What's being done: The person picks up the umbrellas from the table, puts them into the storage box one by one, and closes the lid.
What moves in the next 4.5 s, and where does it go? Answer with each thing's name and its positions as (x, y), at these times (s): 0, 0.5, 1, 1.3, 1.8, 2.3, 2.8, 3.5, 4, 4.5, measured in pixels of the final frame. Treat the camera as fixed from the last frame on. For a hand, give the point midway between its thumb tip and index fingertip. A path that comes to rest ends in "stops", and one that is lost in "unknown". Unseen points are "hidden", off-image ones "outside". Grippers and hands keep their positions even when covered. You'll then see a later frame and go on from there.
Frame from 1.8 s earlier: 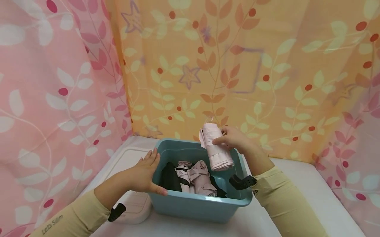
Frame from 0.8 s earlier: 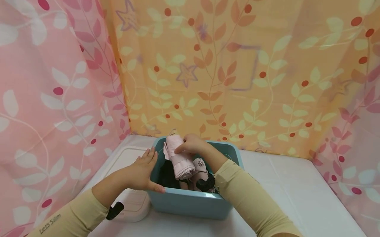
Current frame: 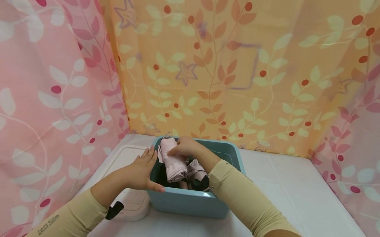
plain pale pink folded umbrella: (173, 160) (162, 170) stops
right hand: (170, 155) (169, 147) (170, 147) (177, 139) (209, 135) (234, 162) (238, 171) unknown

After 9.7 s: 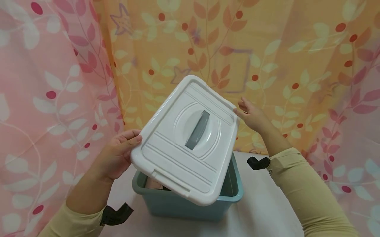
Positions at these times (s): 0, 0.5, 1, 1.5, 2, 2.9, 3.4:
white box lid with gray handle: hidden (201, 137) (203, 130) (202, 121) (193, 120) (192, 148) (191, 156)

